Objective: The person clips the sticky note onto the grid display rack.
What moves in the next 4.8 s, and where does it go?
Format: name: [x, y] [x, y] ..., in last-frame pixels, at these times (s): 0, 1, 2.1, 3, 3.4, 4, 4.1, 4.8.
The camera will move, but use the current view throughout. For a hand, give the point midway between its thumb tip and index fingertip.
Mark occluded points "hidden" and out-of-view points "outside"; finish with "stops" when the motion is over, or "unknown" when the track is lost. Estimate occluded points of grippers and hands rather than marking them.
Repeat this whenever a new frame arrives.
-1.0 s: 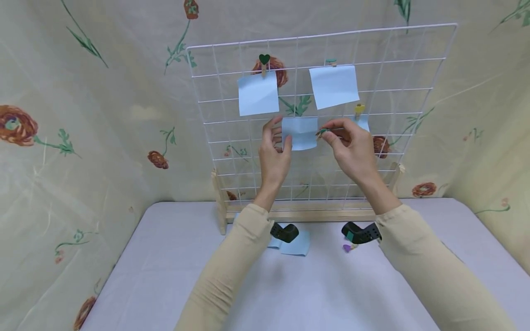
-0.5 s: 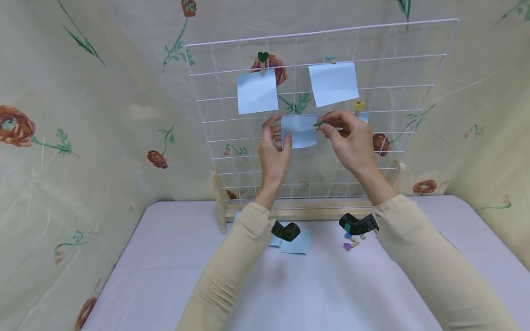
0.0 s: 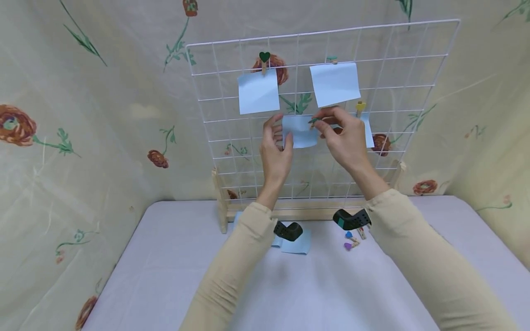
teal heart clothespin: [313, 122] [313, 114] [309, 114] stops
right hand: [322, 122] [322, 116] [317, 116] stops

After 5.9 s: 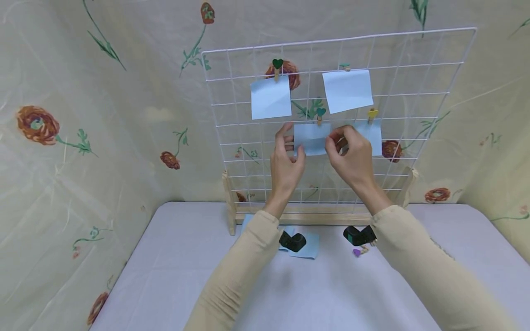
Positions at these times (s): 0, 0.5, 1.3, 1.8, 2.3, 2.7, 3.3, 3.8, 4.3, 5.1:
left hand: [305, 137] [306, 139] [303, 147] [302, 148] [299, 155] [302, 168] [313, 196] [314, 209] [317, 223] [318, 235]
right hand: [336, 140] [342, 153] [345, 173] [354, 185] [363, 196] [365, 203] [367, 215] [367, 220] [372, 228] [372, 235]

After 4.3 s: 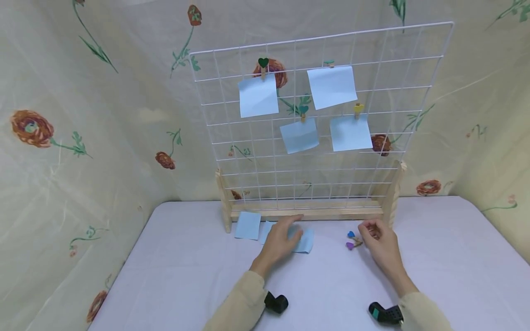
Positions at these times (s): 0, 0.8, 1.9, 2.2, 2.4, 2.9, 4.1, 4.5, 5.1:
left hand: [310, 219] [312, 230] [313, 238] [312, 239] [312, 239] [305, 229] [293, 222] stops
right hand: [364, 222] [364, 228] [362, 232] [361, 232] [361, 232] [361, 232] [359, 231] [357, 233] [352, 238]

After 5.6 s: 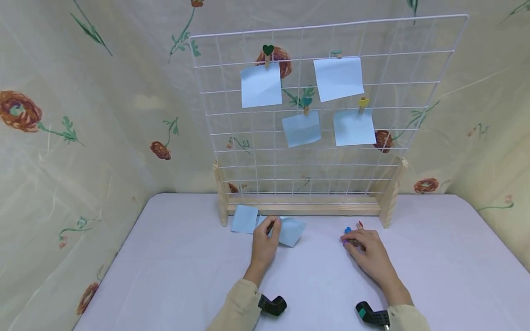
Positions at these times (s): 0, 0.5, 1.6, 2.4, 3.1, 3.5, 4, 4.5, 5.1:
light blue sticky note: [290, 231] [291, 231] [280, 215] [276, 209] [273, 199] [270, 192] [266, 184] [266, 179] [265, 176]
purple heart clothespin: [346, 242] hidden [346, 238] [347, 237] [346, 234] [333, 227] [322, 218] [316, 207] [305, 194]
left hand: [290, 216] [291, 216] [276, 199] [273, 196] [271, 186] [267, 179] [263, 170] [262, 167] [261, 164]
right hand: [349, 236] [352, 232] [352, 228] [354, 230] [354, 226] [340, 219] [329, 209] [321, 201] [312, 190]

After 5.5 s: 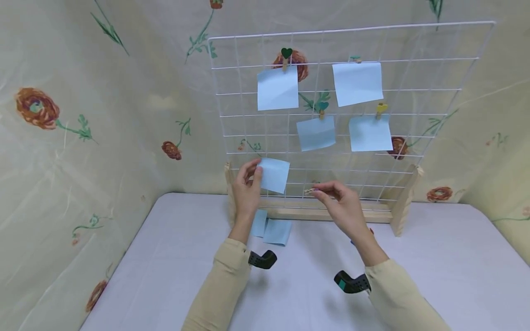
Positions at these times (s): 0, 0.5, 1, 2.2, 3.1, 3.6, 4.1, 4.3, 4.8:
light blue sticky note: [274, 176] [274, 168] [276, 162] [275, 154] stops
purple heart clothespin: [310, 191] [305, 181] [300, 176] [297, 163] [297, 152] [296, 146] [297, 141] [297, 139] [296, 136]
left hand: [271, 164] [271, 160] [273, 154] [274, 148] stops
right hand: [321, 189] [315, 181] [310, 175] [307, 163] [307, 154] [306, 147] [306, 142] [306, 141] [306, 137]

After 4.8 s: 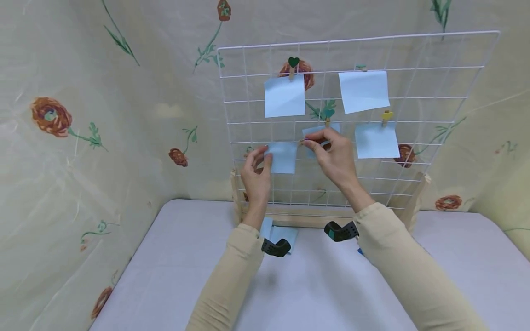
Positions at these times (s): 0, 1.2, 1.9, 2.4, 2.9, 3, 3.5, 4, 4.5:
purple heart clothespin: [302, 143] [292, 142] [287, 140] stops
right hand: [312, 143] [301, 142] [295, 141] [293, 142] [292, 141] [292, 141] [292, 140] [293, 140] [307, 149]

